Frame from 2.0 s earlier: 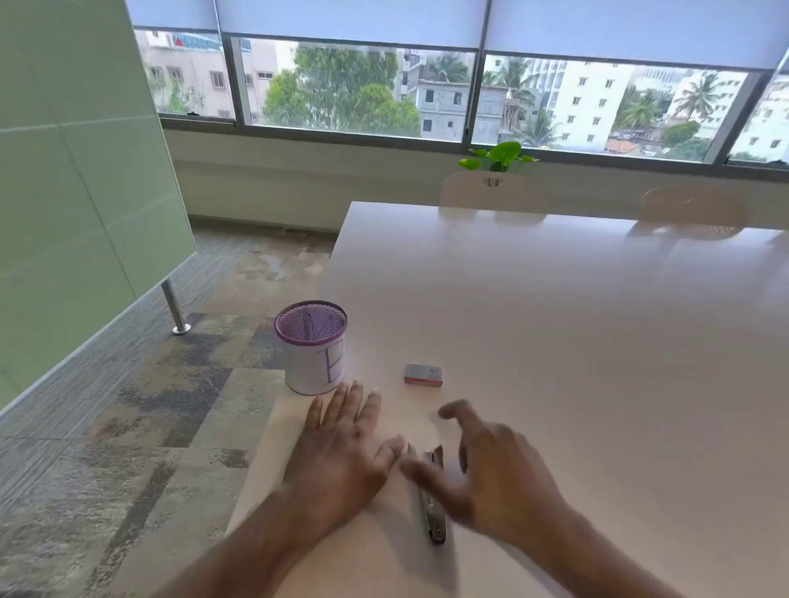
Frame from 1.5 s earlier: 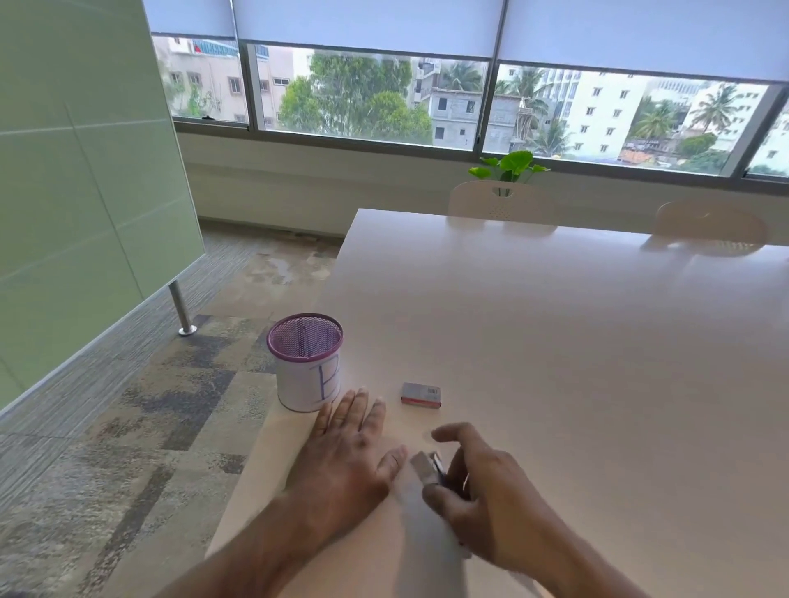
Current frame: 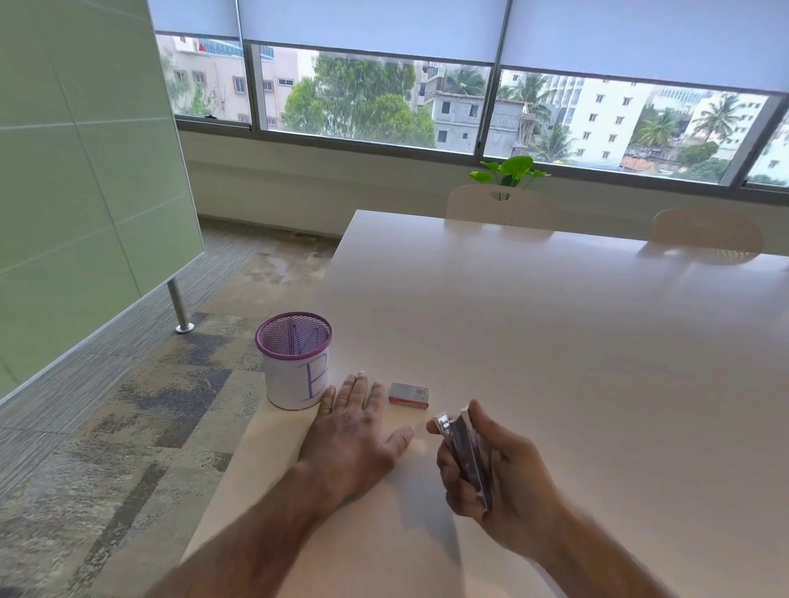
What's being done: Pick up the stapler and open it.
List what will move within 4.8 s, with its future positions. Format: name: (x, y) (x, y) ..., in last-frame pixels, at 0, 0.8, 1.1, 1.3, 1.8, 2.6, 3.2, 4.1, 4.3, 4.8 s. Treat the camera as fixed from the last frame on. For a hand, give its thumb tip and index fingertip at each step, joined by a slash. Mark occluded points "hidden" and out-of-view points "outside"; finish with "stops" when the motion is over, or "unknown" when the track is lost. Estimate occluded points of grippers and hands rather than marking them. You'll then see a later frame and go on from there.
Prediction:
metal stapler: (467, 460) (470, 463) (468, 467) (468, 464) (467, 468) (466, 446) (469, 421) (473, 424) (472, 426) (470, 432)
left hand: (410, 421)/(378, 370) (409, 420)/(378, 370) (409, 421)/(378, 370) (408, 421)/(379, 371) (408, 421)/(379, 371) (416, 412)/(398, 365) (455, 394)/(476, 388) (473, 390)/(491, 402) (460, 391)/(488, 408) (451, 390)/(483, 412)
right hand: (463, 404)/(426, 436) (462, 409)/(429, 440) (456, 415)/(429, 446) (460, 412)/(429, 442) (456, 414)/(428, 447) (460, 418)/(426, 419) (433, 428)/(445, 397) (463, 421)/(459, 435) (464, 424)/(448, 412) (459, 427)/(454, 432)

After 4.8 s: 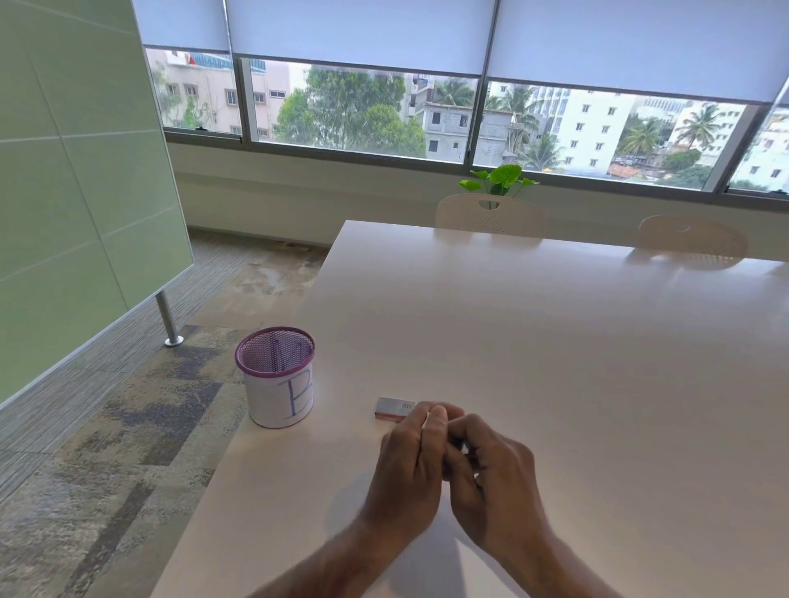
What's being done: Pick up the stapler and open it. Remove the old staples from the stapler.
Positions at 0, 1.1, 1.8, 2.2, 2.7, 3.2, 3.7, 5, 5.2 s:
metal stapler: (454, 449) (448, 417) (478, 472) (480, 505) (481, 518) (486, 525) (482, 516) (469, 527) (472, 531)
left hand: (434, 406)/(467, 427) (386, 387)/(416, 395) (468, 502)/(467, 486) (442, 477)/(444, 426) (433, 490)/(438, 463) (431, 495)/(436, 469) (427, 488)/(430, 466) (429, 473)/(438, 443) (432, 484)/(443, 456)
right hand: (444, 443)/(439, 448) (507, 400)/(507, 379) (475, 410)/(458, 415) (431, 446)/(427, 475) (432, 473)/(428, 502) (451, 503)/(432, 513) (479, 504)/(445, 477) (443, 502)/(439, 480) (438, 475)/(450, 490)

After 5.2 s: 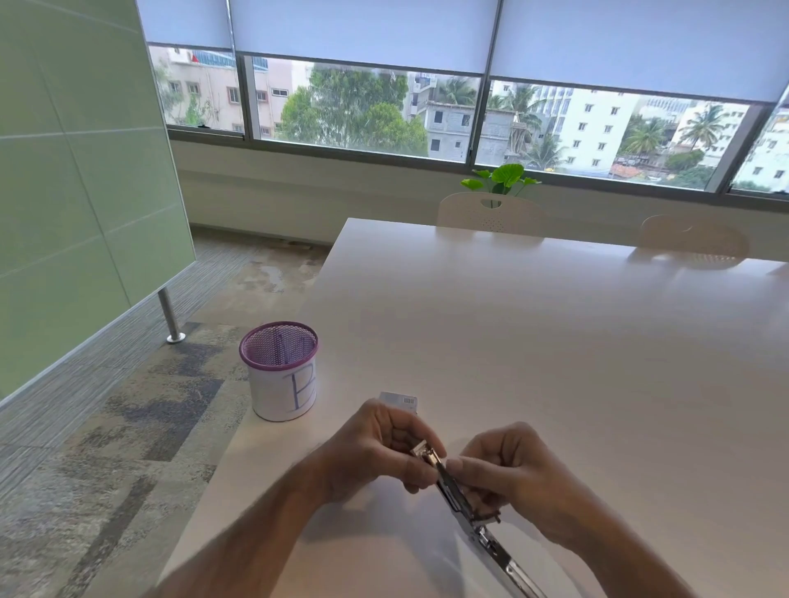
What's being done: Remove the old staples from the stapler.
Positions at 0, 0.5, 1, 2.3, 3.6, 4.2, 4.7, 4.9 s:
metal stapler: (473, 523) (481, 529) (482, 521) (477, 461) (420, 430) (458, 448) (451, 476) (466, 480)
left hand: (434, 476)/(444, 449) (439, 481)/(447, 458) (440, 474)/(445, 450) (396, 401)/(436, 404) (379, 401)/(438, 389) (369, 394)/(424, 391) (316, 374)/(381, 370) (310, 374)/(378, 368)
right hand: (440, 467)/(451, 482) (436, 461)/(458, 484) (446, 475)/(451, 475) (454, 478)/(466, 449) (445, 460)/(413, 449) (446, 460)/(449, 419) (456, 489)/(424, 455) (448, 495)/(429, 461)

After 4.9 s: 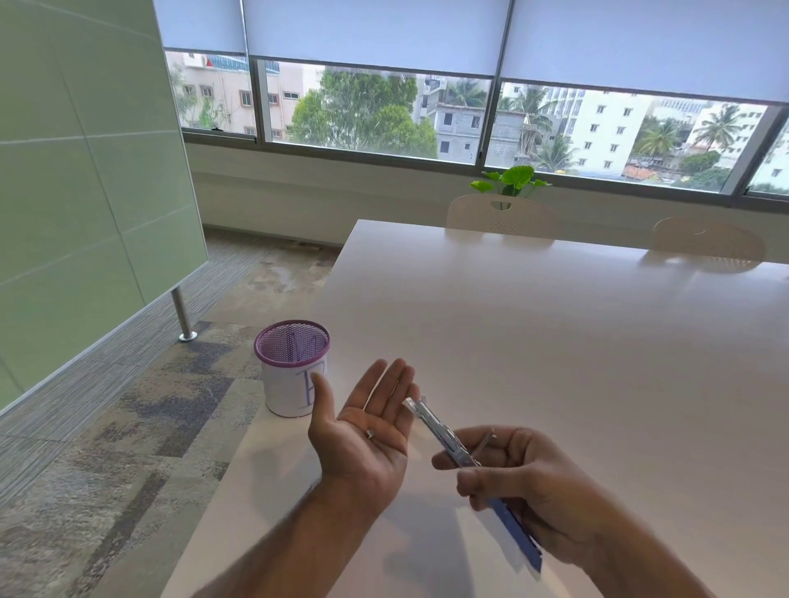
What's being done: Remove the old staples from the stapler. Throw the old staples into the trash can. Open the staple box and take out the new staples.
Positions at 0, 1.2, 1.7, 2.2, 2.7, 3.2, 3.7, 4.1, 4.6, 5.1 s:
metal stapler: (475, 477) (460, 507) stops
small staple box: (403, 402) (403, 402) (403, 402) (403, 402) (403, 402) (403, 402) (403, 402) (404, 402) (413, 403) (419, 405)
small clump of old staples: (369, 434) (374, 429) (358, 376) (341, 321) hidden hidden hidden hidden hidden hidden
left hand: (322, 371)/(388, 366) (328, 361)/(396, 360) (319, 341)/(390, 339) (425, 416)/(397, 390) (427, 429)/(387, 378) (429, 429)/(389, 372) (430, 426)/(390, 370) (424, 418)/(394, 365) (424, 406)/(408, 382) (421, 407)/(410, 382)
right hand: (457, 490)/(438, 458) (431, 437)/(428, 417) (369, 412)/(357, 412) (347, 319)/(340, 319) (317, 325)/(310, 332) (358, 321)/(350, 318) (426, 425)/(426, 386) (423, 414)/(421, 376) (422, 414)/(419, 387) (443, 420)/(438, 403)

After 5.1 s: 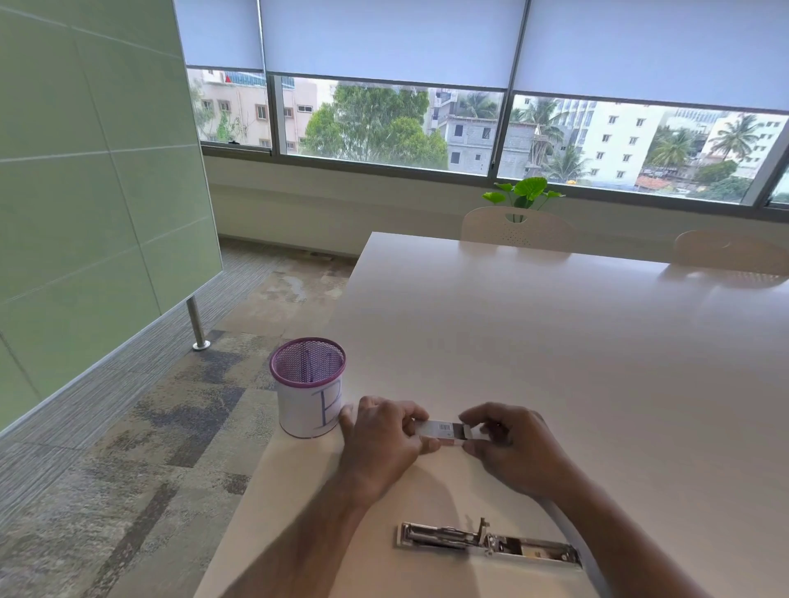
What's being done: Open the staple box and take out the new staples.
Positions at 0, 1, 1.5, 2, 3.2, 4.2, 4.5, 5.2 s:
left hand: (442, 431)/(430, 404) (443, 430)/(448, 410) stops
right hand: (465, 445)/(461, 428) (460, 427)/(474, 443) (462, 427)/(470, 437) (469, 419)/(478, 429) (450, 424)/(458, 429) (459, 431)/(470, 435) (456, 436)/(465, 437) (474, 423)/(483, 427)

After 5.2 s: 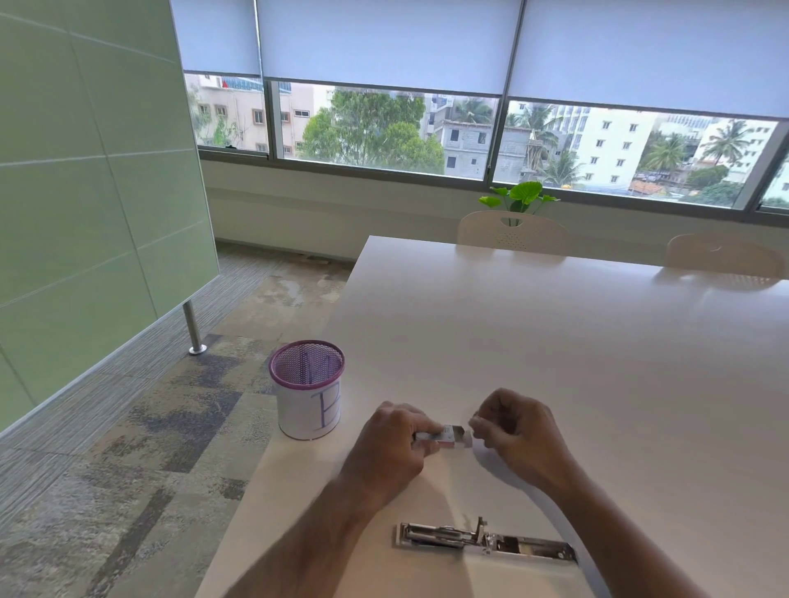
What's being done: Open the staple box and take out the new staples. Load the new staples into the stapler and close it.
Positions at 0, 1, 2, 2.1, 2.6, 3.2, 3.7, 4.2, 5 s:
metal stapler: (483, 541) (483, 541) (483, 541) (483, 541) (483, 541) (483, 540) (483, 519) (499, 478) (481, 462)
strip of new staples: hidden hidden (459, 421) (459, 425) (475, 438) hidden hidden hidden hidden
left hand: (439, 435)/(443, 413) (440, 434)/(444, 414) (461, 425)/(465, 404) (459, 430)/(465, 408) (466, 434)/(477, 428) (461, 567)/(452, 504) (455, 526)/(457, 507) (468, 490)/(466, 458) (488, 484)/(492, 461)
right hand: (472, 424)/(481, 428) (460, 433)/(469, 434) (463, 426)/(466, 424) (465, 432)/(466, 430) (478, 464)/(473, 442) (514, 532)/(509, 516) (518, 539)/(511, 537) (530, 505)/(525, 485) (495, 470)/(484, 429)

